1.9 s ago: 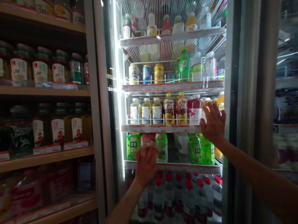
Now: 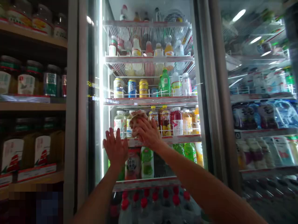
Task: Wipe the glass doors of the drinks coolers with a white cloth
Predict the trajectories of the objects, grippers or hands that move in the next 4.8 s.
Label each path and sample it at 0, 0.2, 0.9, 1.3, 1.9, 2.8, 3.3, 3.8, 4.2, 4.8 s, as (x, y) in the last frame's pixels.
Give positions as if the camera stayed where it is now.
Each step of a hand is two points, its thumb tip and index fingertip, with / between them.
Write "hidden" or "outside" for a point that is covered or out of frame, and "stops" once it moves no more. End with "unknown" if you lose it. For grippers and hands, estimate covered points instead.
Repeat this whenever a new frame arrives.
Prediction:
white cleaning cloth: (138, 121) (184, 114) (201, 112) (170, 120) (184, 129) (157, 145) (154, 151) (166, 151) (180, 147) (164, 161)
left hand: (126, 139)/(119, 129) (127, 139)/(119, 129) (127, 138)/(119, 129) (126, 142)/(119, 131) (125, 144)/(119, 133) (125, 145)/(119, 134) (125, 150)/(119, 139) stops
right hand: (141, 133)/(138, 128) (179, 125)/(177, 119) (187, 122)/(189, 111) (169, 133)/(167, 123) (178, 141)/(177, 129) (157, 158)/(153, 148) (160, 164)/(153, 154) (171, 165)/(165, 155) (177, 161)/(172, 150) (174, 173)/(164, 165)

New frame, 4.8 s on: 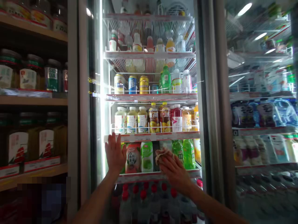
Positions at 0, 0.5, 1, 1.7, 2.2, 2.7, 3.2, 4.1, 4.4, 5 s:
white cleaning cloth: (163, 156) (153, 152) (155, 128) (181, 95) (125, 95) (129, 125) (158, 122) (176, 145) (206, 134) (177, 160)
left hand: (125, 145)/(120, 134) (125, 146)/(120, 136) (125, 148)/(120, 137) (125, 148)/(120, 138) (101, 171)/(109, 160) (84, 166)/(89, 155) (126, 157)/(125, 145) (135, 158)/(126, 144) (134, 158)/(126, 144) (133, 162)/(127, 149)
right hand: (173, 167)/(163, 159) (162, 162)/(152, 155) (164, 137)/(156, 129) (168, 107)/(169, 95) (122, 113)/(115, 102) (132, 144)/(124, 136) (158, 139)/(151, 131) (179, 155)/(171, 147) (197, 146)/(198, 135) (183, 169)/(173, 162)

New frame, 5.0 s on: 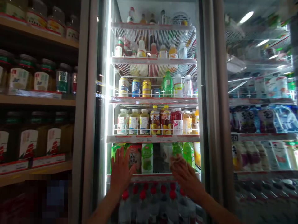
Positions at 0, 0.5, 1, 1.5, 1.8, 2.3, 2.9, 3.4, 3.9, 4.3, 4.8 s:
white cleaning cloth: (177, 163) (159, 173) (153, 174) (153, 177) (160, 144) (161, 141) (177, 152) (200, 160) (178, 166) (158, 146) (128, 152)
left hand: (133, 163)/(128, 150) (133, 169)/(129, 156) (130, 177)/(130, 164) (130, 180)/(132, 166) (132, 182)/(132, 167) (133, 185)/(135, 170) (144, 186)/(149, 170) (144, 190)/(150, 173) (141, 196)/(146, 180) (119, 191)/(122, 175) (94, 202)/(99, 181)
right hand: (182, 172)/(173, 164) (168, 180)/(156, 175) (159, 180)/(147, 176) (160, 182)/(148, 179) (161, 163)/(154, 154) (162, 159)/(155, 151) (178, 167)/(168, 160) (194, 173)/(193, 161) (181, 179)/(173, 169) (156, 165)/(150, 154) (131, 171)/(122, 161)

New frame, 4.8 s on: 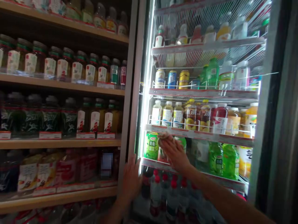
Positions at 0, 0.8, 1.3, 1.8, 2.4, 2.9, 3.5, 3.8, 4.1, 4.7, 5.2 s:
white cleaning cloth: (165, 140) (144, 153) (177, 139) (234, 152) (261, 193) (219, 193) (196, 151) (187, 177) (180, 149) (164, 166) (139, 165)
left hand: (136, 173)/(140, 159) (126, 176)/(128, 162) (150, 161)/(152, 148) (178, 171)/(186, 158) (181, 183)/(188, 170) (180, 191)/(186, 177) (174, 176)/(176, 162) (167, 175)/(170, 161) (160, 172)/(162, 157) (144, 169)/(146, 155) (124, 170)/(123, 156)
right hand: (168, 157)/(160, 146) (150, 166)/(141, 160) (184, 159)/(175, 151) (228, 172)/(222, 158) (248, 198)/(251, 185) (223, 207)/(214, 192) (196, 170)/(190, 157) (192, 187)/(181, 174) (183, 171)/(176, 158) (170, 179)/(159, 167) (144, 174)/(135, 166)

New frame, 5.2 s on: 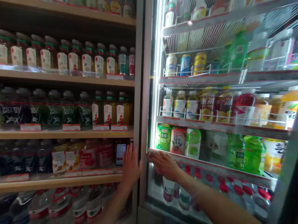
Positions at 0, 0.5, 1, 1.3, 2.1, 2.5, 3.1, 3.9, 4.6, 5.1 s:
white cleaning cloth: (153, 155) (149, 130) (162, 99) (174, 96) (297, 69) outside (265, 62) (215, 86) (171, 84) (182, 86)
left hand: (139, 159)/(137, 146) (138, 151)/(137, 138) (155, 130)/(156, 117) (164, 120)/(162, 108) (177, 114)/(166, 103) (179, 116)/(166, 103) (178, 116)/(168, 104) (223, 95)/(218, 82) (171, 84)/(168, 80) (184, 90)/(183, 85)
right hand: (158, 164)/(148, 155) (155, 140)/(147, 133) (165, 114)/(158, 107) (177, 106)/(171, 98) (266, 87)/(269, 72) (265, 80)/(270, 64) (242, 83)/(246, 66) (262, 103)/(268, 86) (259, 105)/(262, 90) (259, 105)/(261, 91)

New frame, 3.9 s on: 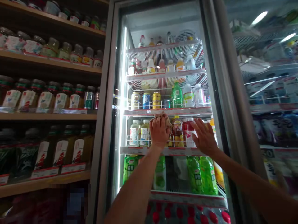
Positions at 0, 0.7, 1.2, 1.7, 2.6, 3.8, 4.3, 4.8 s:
white cleaning cloth: (162, 121) (129, 120) (138, 122) (138, 121) (128, 123) (121, 127) (121, 131) (119, 135)
left hand: (168, 128)/(163, 118) (130, 120)/(127, 117) (139, 125)/(139, 120) (141, 127)/(142, 121) (145, 131)/(138, 122) (137, 129)/(128, 123) (133, 136)/(124, 128) (131, 142)/(126, 132)

